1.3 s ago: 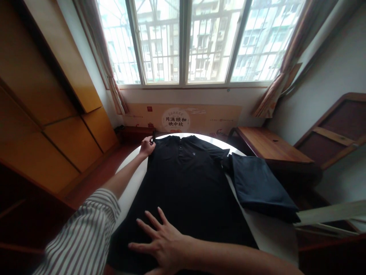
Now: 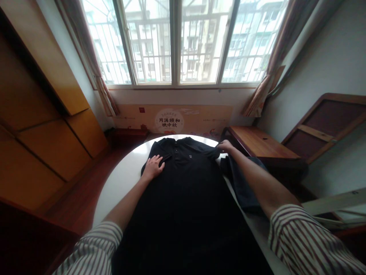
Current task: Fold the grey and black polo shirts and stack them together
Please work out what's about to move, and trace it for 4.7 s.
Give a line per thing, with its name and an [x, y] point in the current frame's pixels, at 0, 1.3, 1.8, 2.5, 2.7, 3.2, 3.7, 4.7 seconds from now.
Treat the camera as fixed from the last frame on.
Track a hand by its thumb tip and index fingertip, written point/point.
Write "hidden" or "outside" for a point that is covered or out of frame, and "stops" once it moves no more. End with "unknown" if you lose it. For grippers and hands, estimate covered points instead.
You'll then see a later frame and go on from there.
black polo shirt: [183, 199] [181, 194] [181, 194] [185, 199] [184, 200] [184, 200] [183, 201] [181, 207]
left hand: [164, 163]/[163, 158] [164, 163]/[163, 157] [163, 162]/[163, 158] [153, 159]/[148, 161] [153, 159]/[149, 161] [142, 170]/[138, 173] [137, 172]/[133, 175] [114, 208]/[105, 216]

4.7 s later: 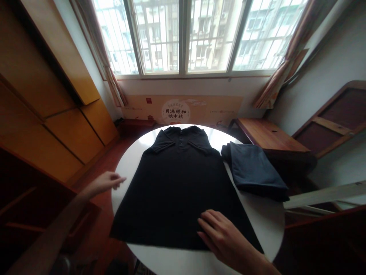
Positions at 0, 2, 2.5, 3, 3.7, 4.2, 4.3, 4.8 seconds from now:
black polo shirt: [183, 181] [201, 191] [205, 191] [211, 191] [211, 190] [209, 193] [209, 194] [208, 199]
left hand: [128, 179]/[121, 185] [198, 117]/[197, 118] unknown

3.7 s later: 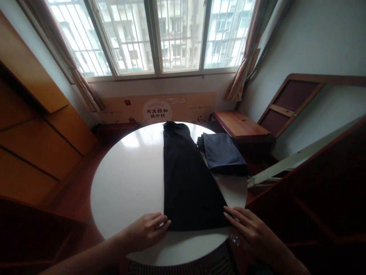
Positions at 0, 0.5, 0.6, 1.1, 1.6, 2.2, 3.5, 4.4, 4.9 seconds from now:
black polo shirt: [188, 177] [185, 180] [186, 181] [183, 185] [175, 183] [178, 178] [177, 178] [180, 162] [178, 161]
left hand: [164, 229]/[173, 227] [158, 231]/[168, 228] [157, 225]/[170, 226] [152, 237]/[161, 233] [147, 208]/[154, 206] [158, 204]/[168, 200] [141, 173]/[143, 177] [162, 142]/[162, 141] [176, 150]/[178, 144]
right hand: [238, 225]/[223, 216] [238, 236]/[223, 228] [238, 235]/[223, 226] [244, 251]/[226, 239] [222, 241]/[213, 223] [165, 225]/[164, 210] [218, 181]/[209, 175] [188, 140]/[185, 137] [172, 179]/[174, 164]

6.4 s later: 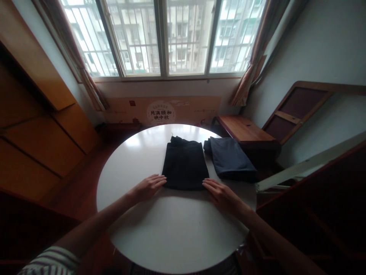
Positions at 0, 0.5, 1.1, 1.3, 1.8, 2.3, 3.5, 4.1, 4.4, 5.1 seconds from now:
black polo shirt: [185, 165] [184, 180] [184, 173] [184, 179] [186, 200] [187, 202] [179, 183] [180, 177] stops
left hand: [160, 185]/[168, 183] [156, 186]/[160, 186] [166, 162]/[167, 163] [159, 180]/[162, 180] [163, 178]/[161, 174] [171, 188]/[171, 173] [165, 175]/[162, 161] [166, 172]/[159, 164] [162, 168]/[160, 161] [167, 168]/[166, 161]
right hand: [211, 191]/[200, 185] [215, 186]/[210, 180] [202, 160]/[201, 158] [211, 182]/[207, 173] [206, 178]/[207, 175] [196, 190]/[196, 184] [191, 167]/[196, 151] [193, 165]/[198, 150] [192, 158]/[195, 149] [188, 165]/[186, 153]

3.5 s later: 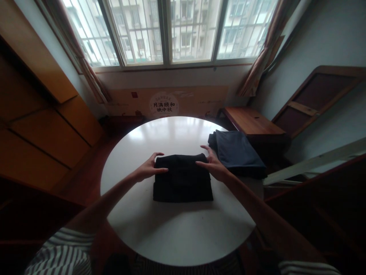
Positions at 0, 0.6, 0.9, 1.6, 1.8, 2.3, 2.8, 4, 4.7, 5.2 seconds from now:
black polo shirt: [182, 178] [183, 171] [183, 172] [183, 171] [183, 174] [178, 133] [180, 176] [181, 172] [181, 167] [180, 165]
left hand: [168, 169]/[165, 155] [169, 166]/[162, 158] [165, 163]/[162, 155] [170, 162]/[168, 155] [168, 166]/[169, 158] [160, 147]/[169, 142] [167, 175]/[171, 163] [161, 164]/[162, 163] [162, 156]/[164, 155] [161, 156]/[160, 158]
right hand: [195, 162]/[200, 145] [197, 159]/[203, 144] [196, 152]/[199, 143] [192, 159]/[190, 147] [194, 164]/[189, 154] [201, 144]/[190, 140] [196, 176]/[190, 170] [194, 162]/[196, 160] [193, 156]/[188, 155] [195, 151]/[192, 147]

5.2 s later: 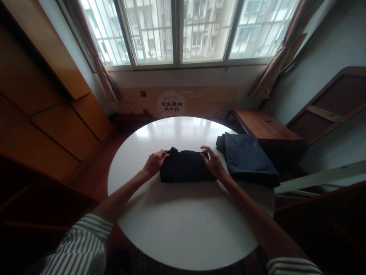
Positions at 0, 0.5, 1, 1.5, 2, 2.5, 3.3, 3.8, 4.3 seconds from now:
black polo shirt: [186, 167] [186, 168] [185, 168] [174, 169] [175, 184] [177, 187] [202, 157] [246, 156] [242, 152]
left hand: [168, 156]/[167, 158] [169, 158]/[171, 159] [165, 184]/[172, 173] [173, 136]/[173, 140] [184, 154]/[183, 156] [187, 164]/[183, 153] [216, 136]/[209, 126] [258, 137]/[252, 129] [266, 173]/[263, 157]
right hand: [202, 153]/[199, 149] [179, 193]/[174, 172] [194, 186]/[195, 163] [192, 178]/[189, 162] [187, 186]/[187, 179] [199, 216]/[197, 199] [217, 179]/[222, 156] [262, 161]/[265, 154] [234, 142]/[232, 136]

